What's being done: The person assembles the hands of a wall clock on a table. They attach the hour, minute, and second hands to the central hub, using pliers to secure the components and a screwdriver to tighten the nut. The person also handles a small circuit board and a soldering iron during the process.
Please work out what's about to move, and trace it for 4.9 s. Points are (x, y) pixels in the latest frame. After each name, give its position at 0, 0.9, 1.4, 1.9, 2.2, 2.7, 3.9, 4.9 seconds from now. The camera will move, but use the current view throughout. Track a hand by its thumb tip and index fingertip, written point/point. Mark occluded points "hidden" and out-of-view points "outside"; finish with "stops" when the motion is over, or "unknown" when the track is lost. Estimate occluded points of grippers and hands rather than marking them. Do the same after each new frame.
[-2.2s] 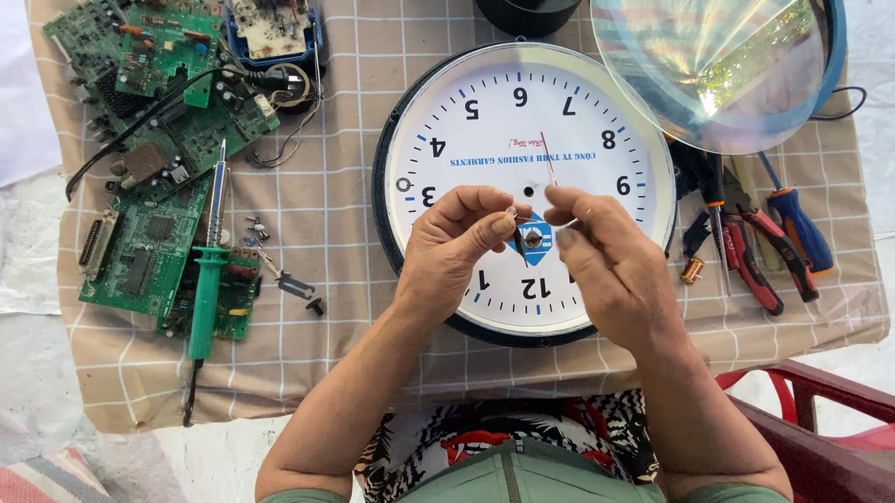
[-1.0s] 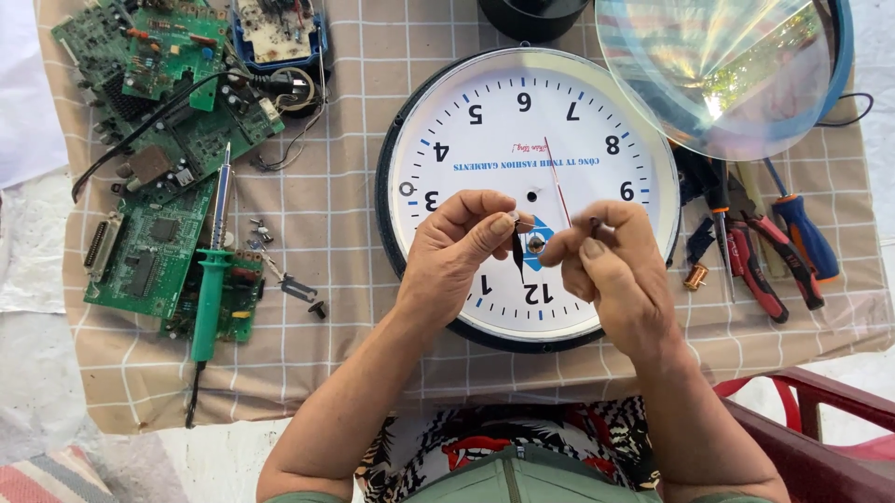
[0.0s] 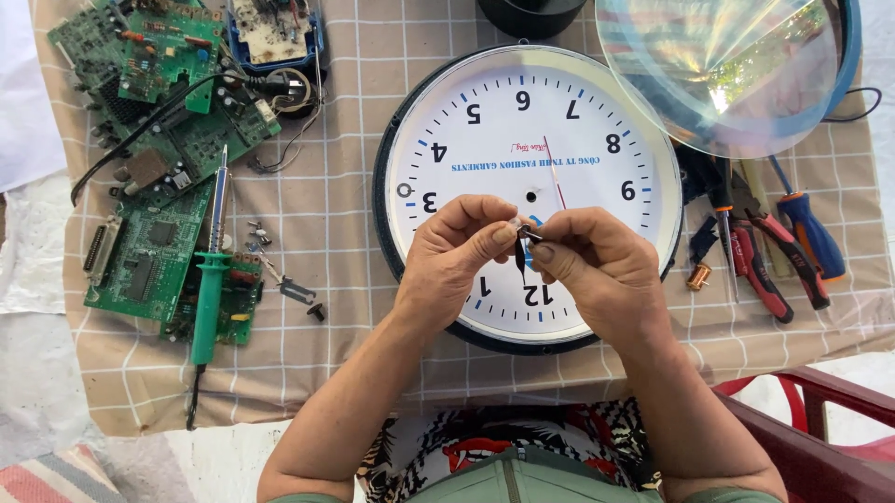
red second hand with white gear: (557, 179) (557, 179) (548, 213) (538, 210) (568, 192) (567, 183) (545, 173) (541, 175)
right hand: (535, 248)/(540, 235) (573, 240)/(580, 223) (587, 231)/(583, 232) (578, 223)/(575, 222) (594, 221)/(588, 217) (578, 231)/(568, 222) (565, 236)/(557, 229) (558, 239)/(551, 230)

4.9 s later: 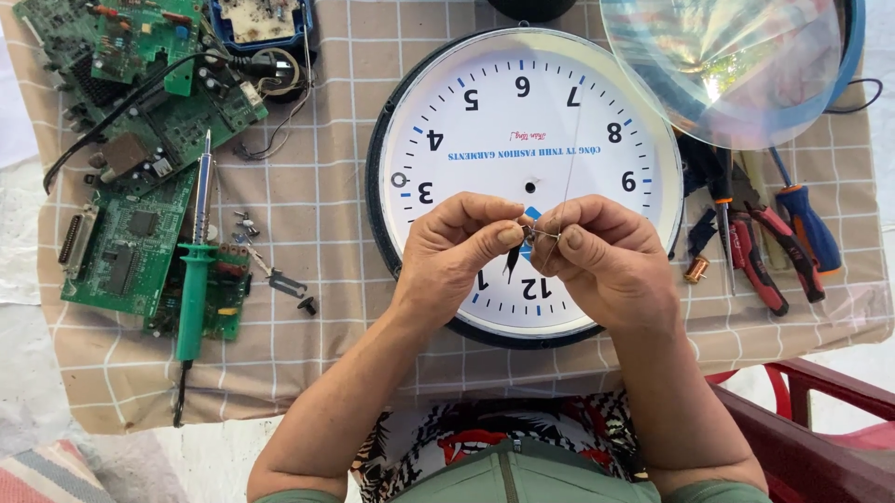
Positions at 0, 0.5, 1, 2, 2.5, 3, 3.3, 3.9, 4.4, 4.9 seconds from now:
black clock hands: (513, 254) (508, 255) (504, 252) (506, 258) (511, 263) (514, 268) (516, 269) (531, 269) (518, 260) (522, 257)
red second hand with white gear: (569, 176) (560, 182) (559, 176) (551, 181) (547, 214) (551, 233) (555, 231) (530, 228) (528, 238) (522, 233)
left hand: (522, 227)/(521, 206) (519, 231)/(518, 213) (517, 223)/(516, 197) (513, 223)/(513, 203) (520, 236)/(520, 214) (519, 239)/(518, 213) (519, 237)/(517, 214) (521, 234)/(517, 204) (526, 233)/(522, 212) (537, 236)/(534, 218)
right hand: (562, 234)/(555, 225) (554, 233)/(543, 225) (552, 223)/(551, 211) (560, 223)/(561, 214) (557, 230)/(556, 230) (559, 230)/(558, 226) (567, 231)/(571, 225) (549, 226)/(551, 214) (540, 226)/(545, 217) (540, 229)/(542, 221)

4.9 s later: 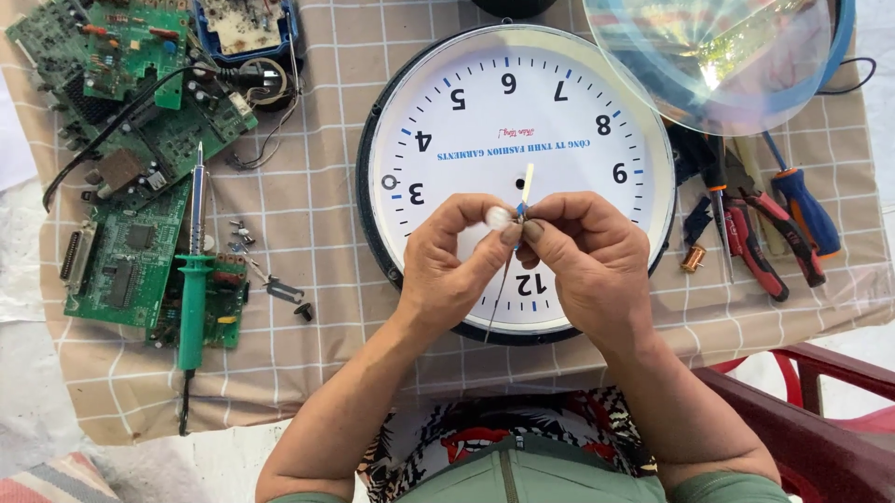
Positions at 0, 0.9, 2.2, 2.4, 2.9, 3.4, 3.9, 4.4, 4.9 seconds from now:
red second hand with white gear: (509, 228) (514, 231) (530, 240) (526, 244) (526, 243) (519, 239) (521, 241) (519, 245) (514, 249)
left hand: (524, 229)/(520, 212) (513, 225)/(518, 204) (517, 231)/(523, 214) (522, 231)/(526, 218) (510, 228)/(519, 222) (510, 224)/(516, 217) (509, 228)/(516, 220) (510, 232)/(515, 225) (505, 225)/(508, 223)
right hand: (527, 223)/(529, 214) (530, 229)/(533, 216) (525, 234)/(527, 216) (524, 238)/(527, 221) (519, 242)/(529, 221) (526, 241)/(517, 222) (520, 244)/(523, 226) (526, 247)/(525, 225) (528, 242)/(524, 229)

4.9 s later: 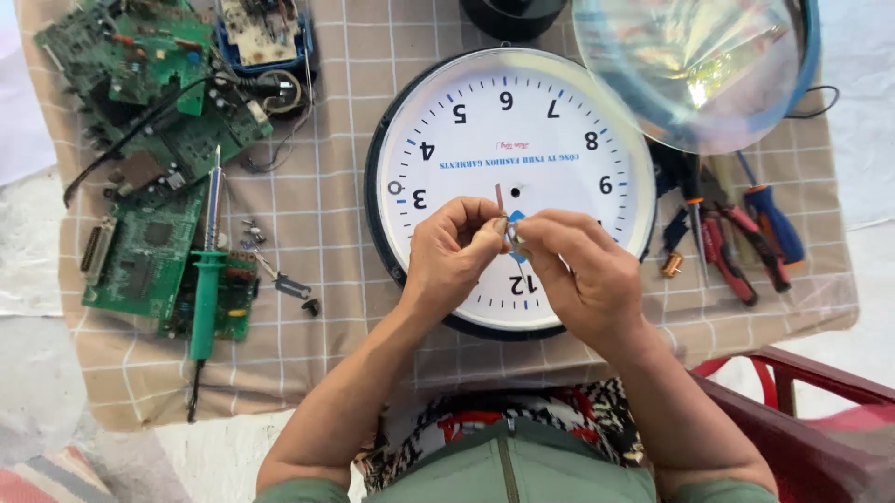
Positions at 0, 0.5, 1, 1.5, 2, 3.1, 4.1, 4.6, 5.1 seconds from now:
black clock hands: (503, 238) (509, 215) (507, 202) (519, 202) (510, 213) (521, 227) (523, 222) stops
red second hand with white gear: (512, 240) (520, 221) (520, 207) (536, 205) (526, 218) (540, 236) (542, 232) stops
left hand: (505, 218)/(507, 217) (506, 206)/(509, 203) (502, 193)/(503, 189) (511, 194)/(511, 184) (509, 202)/(509, 184) (516, 218)/(519, 203) (520, 216)/(524, 203) stops
right hand: (526, 235)/(522, 222) (520, 216)/(526, 196) (525, 207)/(535, 191) (542, 208)/(545, 184) (535, 220)/(537, 196) (544, 238)/(553, 220) (547, 239)/(554, 220) (536, 250)/(559, 217) (534, 243)/(555, 210)

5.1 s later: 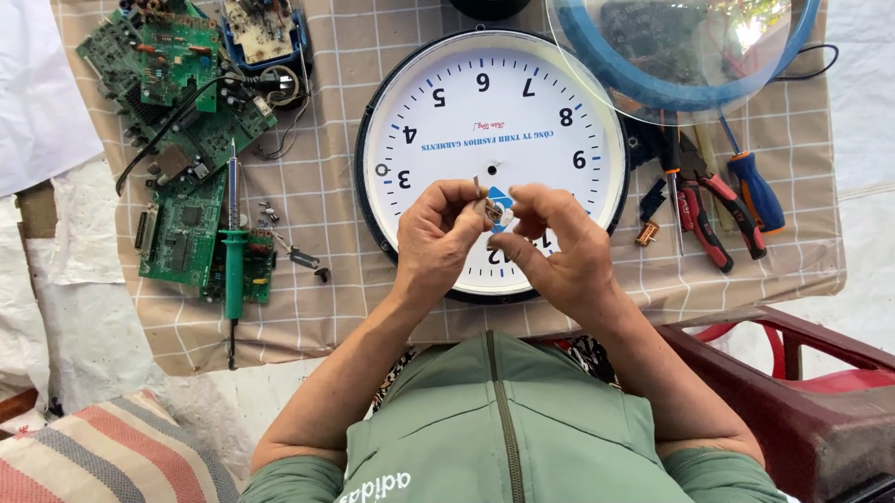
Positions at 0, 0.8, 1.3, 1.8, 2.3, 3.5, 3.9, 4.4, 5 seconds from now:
black clock hands: (484, 211) (481, 210) (427, 197) (441, 203) (443, 206) (442, 219) (455, 204) (474, 213) (480, 216)
red second hand with white gear: (499, 218) (496, 222) (445, 210) (455, 216) (455, 217) hidden (466, 220) (490, 234) (491, 231)
small metal nut: hidden hidden (493, 210) (490, 213) (487, 212) (493, 231) (504, 221) (499, 240) (496, 234)
left hand: (484, 203)/(486, 194) (478, 201)/(480, 190) (428, 193)/(428, 183) (440, 201)/(441, 191) (443, 202)/(443, 193) (442, 211)/(447, 194) (454, 206)/(457, 191) (472, 214)/(476, 197) (478, 217)/(480, 200)
right hand: (494, 232)/(510, 203) (506, 221)/(523, 195) (518, 218)/(516, 205) (501, 215)/(493, 206) (495, 216)/(487, 205) (493, 233)/(496, 219) (497, 232)/(503, 215) (499, 241)/(502, 230) (496, 237)/(499, 227)

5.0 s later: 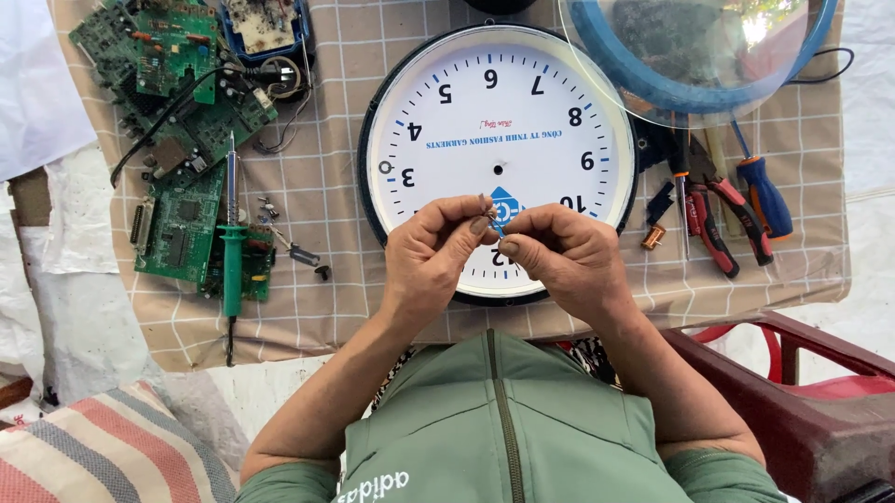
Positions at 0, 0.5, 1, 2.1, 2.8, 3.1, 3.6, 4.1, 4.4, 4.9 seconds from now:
black clock hands: (487, 219) (484, 215) (484, 214) (473, 240) (474, 241) (474, 237) (486, 219) (481, 223) (476, 219) (469, 255)
left hand: (485, 220)/(487, 203) (477, 212)/(485, 195) (480, 212)/(486, 193) (476, 213)/(485, 191) (478, 213)/(486, 191) (478, 213)/(484, 190) (482, 214)/(487, 194) (481, 214)/(487, 197) (480, 216)/(486, 199) (476, 237)/(482, 218)

